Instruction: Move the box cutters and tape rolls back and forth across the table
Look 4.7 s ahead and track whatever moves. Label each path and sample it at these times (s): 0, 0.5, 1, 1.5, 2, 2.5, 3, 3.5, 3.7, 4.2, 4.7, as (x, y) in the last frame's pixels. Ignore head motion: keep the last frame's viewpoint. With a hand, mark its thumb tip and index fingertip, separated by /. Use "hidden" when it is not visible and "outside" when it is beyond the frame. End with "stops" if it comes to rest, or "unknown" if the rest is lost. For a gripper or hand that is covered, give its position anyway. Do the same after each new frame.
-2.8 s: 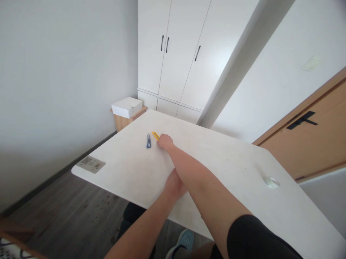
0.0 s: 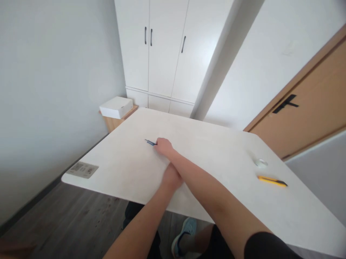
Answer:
blue box cutter: (151, 143) (272, 187) (280, 191) (292, 194) (292, 194) (292, 194) (292, 194) (292, 194) (292, 194) (292, 194) (280, 188)
right hand: (156, 146)/(156, 146) (277, 190)/(273, 187) (284, 194)/(278, 189) (231, 179)/(229, 171) unknown

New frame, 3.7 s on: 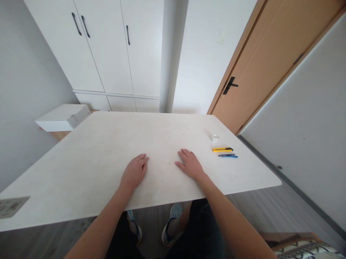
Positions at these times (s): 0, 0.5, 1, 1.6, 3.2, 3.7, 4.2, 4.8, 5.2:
yellow box cutter: (223, 150) (223, 150) (223, 150) (216, 148) (81, 139) (95, 133) (108, 134) (109, 144) (109, 144)
blue box cutter: (228, 155) (228, 155) (225, 153) (219, 149) (80, 141) (93, 134) (110, 130) (120, 134) (115, 146)
clear tape rolls: (215, 137) (215, 137) (215, 137) (215, 137) (85, 151) (91, 148) (93, 146) stops
right hand: (176, 162)/(178, 152) (191, 155)/(188, 152) (231, 155)/(225, 152) (223, 152)/(221, 149) (85, 150)/(91, 144) (90, 141)/(102, 138) (111, 134)/(115, 134) (119, 141)/(123, 138) (118, 145)/(122, 145)

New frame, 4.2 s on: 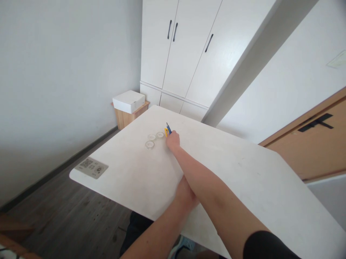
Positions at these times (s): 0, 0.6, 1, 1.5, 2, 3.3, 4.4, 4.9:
yellow box cutter: (167, 132) (165, 145) stops
blue box cutter: (169, 129) (177, 137) (172, 149) stops
right hand: (169, 133)/(170, 134) (174, 144)/(177, 142) (176, 149)/(177, 150) (241, 200)/(236, 187) (241, 204)/(243, 189) unknown

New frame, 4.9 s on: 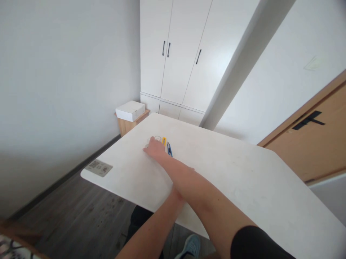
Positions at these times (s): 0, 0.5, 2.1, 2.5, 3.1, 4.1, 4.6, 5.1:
clear tape rolls: (154, 141) (150, 138) (155, 138) (155, 139) (156, 139) (213, 181) stops
right hand: (143, 149)/(150, 142) (150, 142)/(148, 136) (158, 140)/(153, 136) (159, 141)/(153, 137) (159, 142)/(154, 138) (215, 188)/(209, 179) stops

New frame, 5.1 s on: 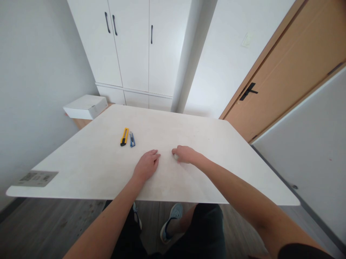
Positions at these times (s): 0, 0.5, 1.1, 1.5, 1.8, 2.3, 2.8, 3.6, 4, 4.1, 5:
yellow box cutter: (125, 137) (125, 137) (125, 137) (125, 137) (125, 137) (125, 137) (125, 137) (123, 135) (122, 137) (121, 138) (230, 153)
clear tape rolls: (176, 156) (176, 156) (227, 142) stops
right hand: (178, 161)/(174, 155) (179, 161)/(174, 155) (227, 146)/(223, 142) (224, 148)/(222, 143) (224, 149)/(221, 144) (220, 146)/(222, 140) (198, 162)/(197, 157) (121, 138)/(124, 139) unknown

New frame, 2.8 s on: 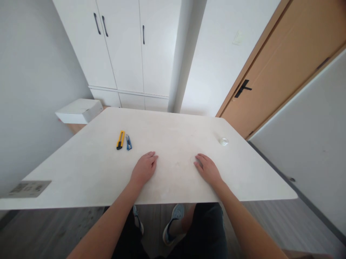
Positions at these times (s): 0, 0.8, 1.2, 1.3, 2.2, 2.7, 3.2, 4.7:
yellow box cutter: (121, 140) (118, 138) (117, 141) (116, 142) (228, 151) (229, 151) stops
right hand: (196, 162)/(195, 157) (116, 141)/(120, 142) unknown

